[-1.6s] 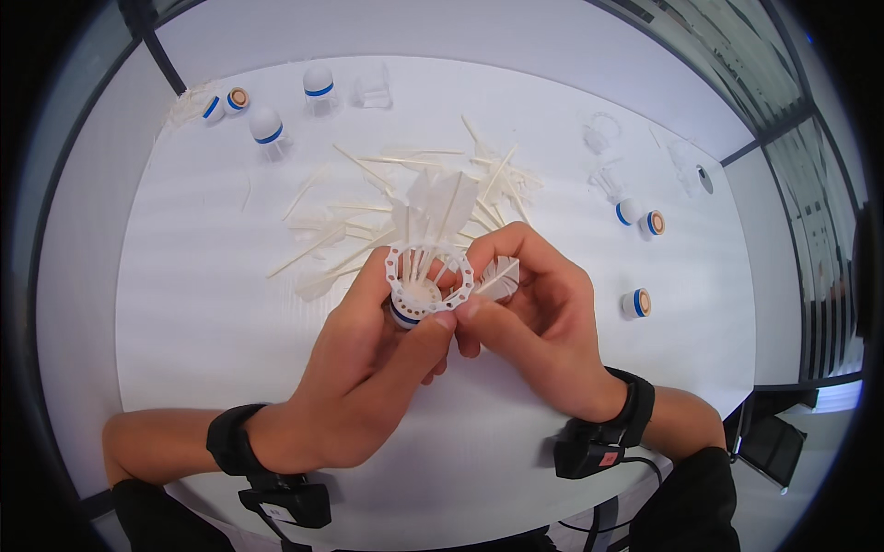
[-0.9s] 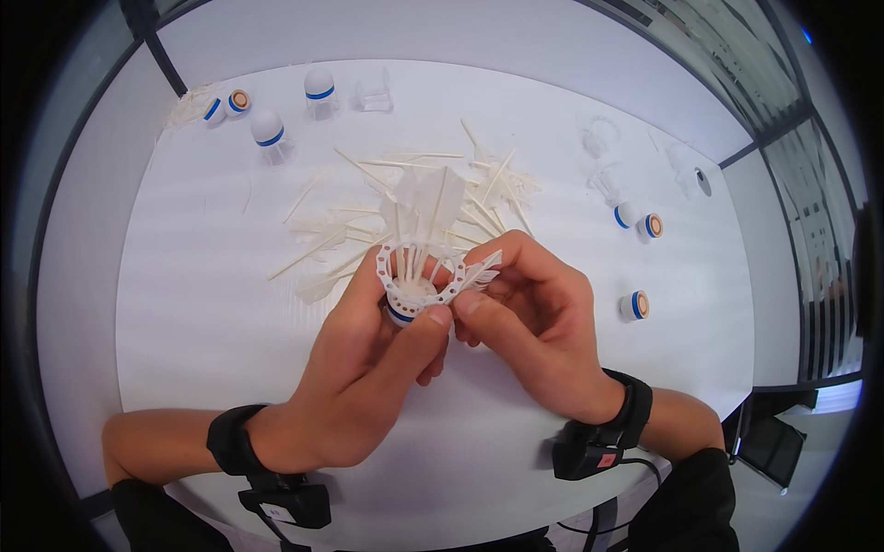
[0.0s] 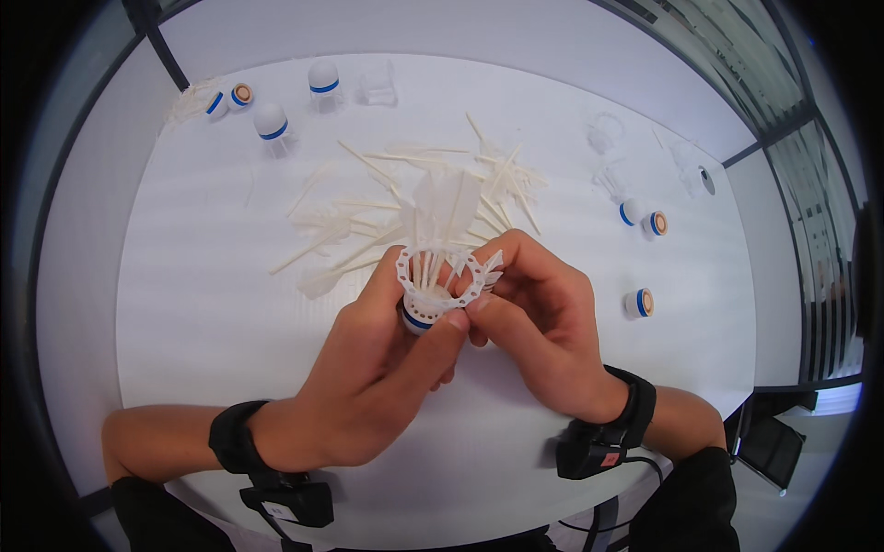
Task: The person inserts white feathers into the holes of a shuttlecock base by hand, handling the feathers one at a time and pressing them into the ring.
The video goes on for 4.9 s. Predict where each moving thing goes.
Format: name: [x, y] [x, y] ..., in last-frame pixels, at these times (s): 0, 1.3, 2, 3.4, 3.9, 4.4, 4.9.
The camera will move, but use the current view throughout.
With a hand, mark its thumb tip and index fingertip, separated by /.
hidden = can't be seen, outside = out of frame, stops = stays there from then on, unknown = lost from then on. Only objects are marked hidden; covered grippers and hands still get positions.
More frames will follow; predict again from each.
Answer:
white feather: [488, 277] [487, 277] [487, 275] [487, 275] [487, 276] [510, 263] [540, 261]
right hand: [476, 301]/[463, 286] [474, 304]/[463, 286] [476, 304]/[462, 283] [473, 301]/[462, 283] [473, 303]/[462, 285] [511, 281]/[509, 266] [530, 274]/[544, 255]

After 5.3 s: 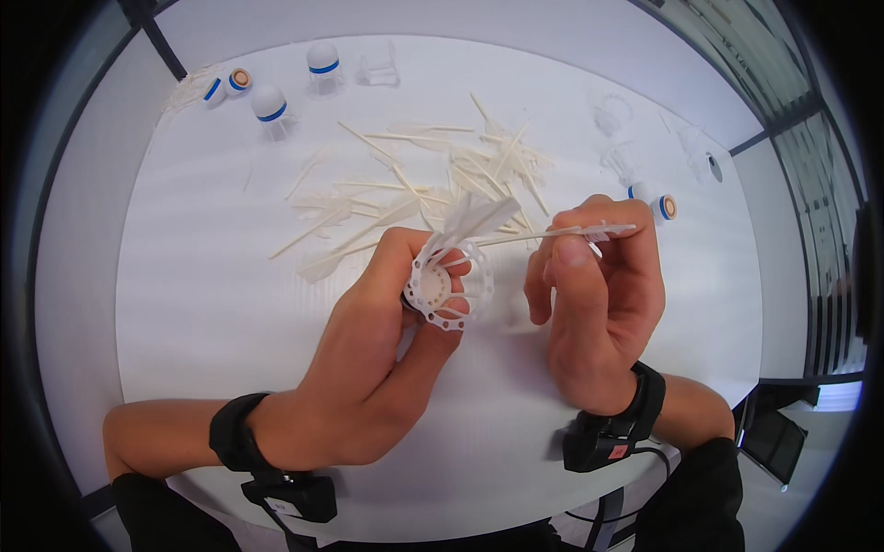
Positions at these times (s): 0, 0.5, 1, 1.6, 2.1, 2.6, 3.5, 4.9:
partly feathered shuttlecock base with white ring: [445, 280] [445, 281] [447, 291] [455, 296] [452, 298] [449, 300] [454, 274] [456, 292]
white feather: [562, 233] [566, 240] [554, 254] [524, 252] [513, 259] [495, 259] hidden hidden
left hand: [455, 317]/[456, 280] [455, 319]/[456, 282] [464, 322]/[466, 281] [470, 324]/[468, 273] [468, 324]/[470, 283] [459, 329]/[466, 277] [470, 323]/[470, 279] [469, 333]/[468, 293]
right hand: [573, 248]/[562, 228] [575, 253]/[565, 239] [529, 277]/[544, 248] [508, 267]/[524, 260] [494, 275]/[519, 271] [477, 280]/[498, 269] [470, 307]/[444, 269] [477, 313]/[432, 269]

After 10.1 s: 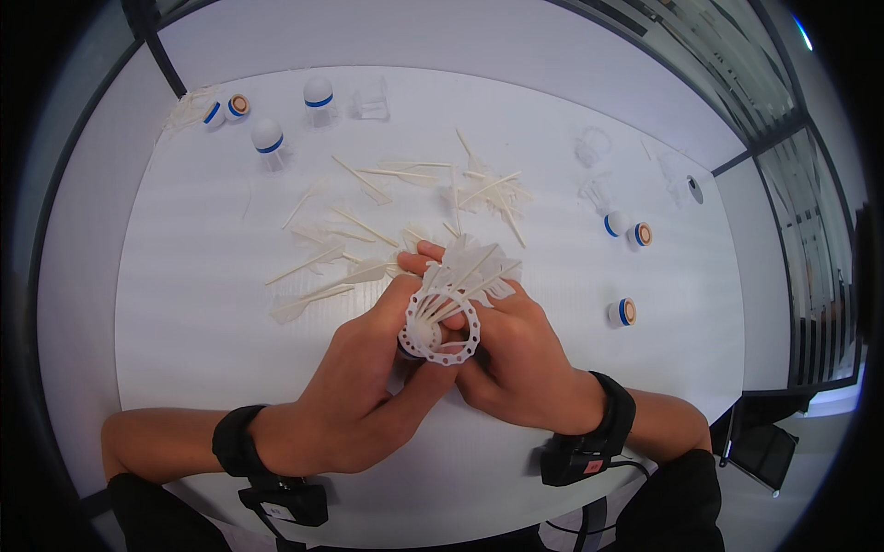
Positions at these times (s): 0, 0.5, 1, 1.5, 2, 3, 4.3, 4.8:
right hand: [451, 342]/[429, 320] [451, 344]/[426, 317] [449, 344]/[419, 304] [448, 343]/[418, 303] [450, 345]/[416, 309] [453, 347]/[413, 302] stops

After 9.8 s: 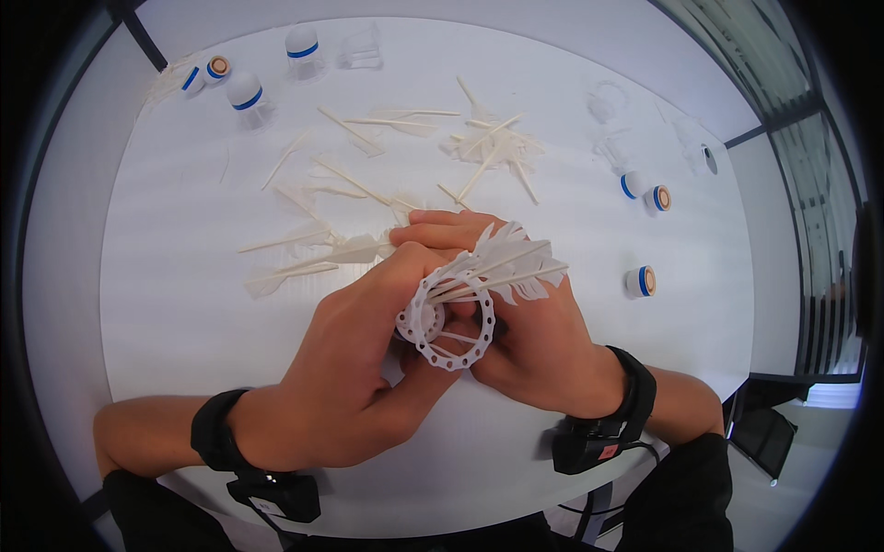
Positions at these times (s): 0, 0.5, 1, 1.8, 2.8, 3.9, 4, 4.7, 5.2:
left hand: [463, 346]/[473, 291] [452, 356]/[468, 305] [454, 353]/[468, 309] [459, 350]/[472, 315] [451, 355]/[470, 303] [458, 351]/[469, 316] stops
right hand: [452, 314]/[414, 268] [458, 312]/[426, 259] [458, 312]/[427, 270] [455, 320]/[428, 269] [437, 324]/[424, 265] [431, 323]/[430, 266] [431, 316]/[429, 256] [456, 291]/[437, 243] [469, 283]/[460, 240]

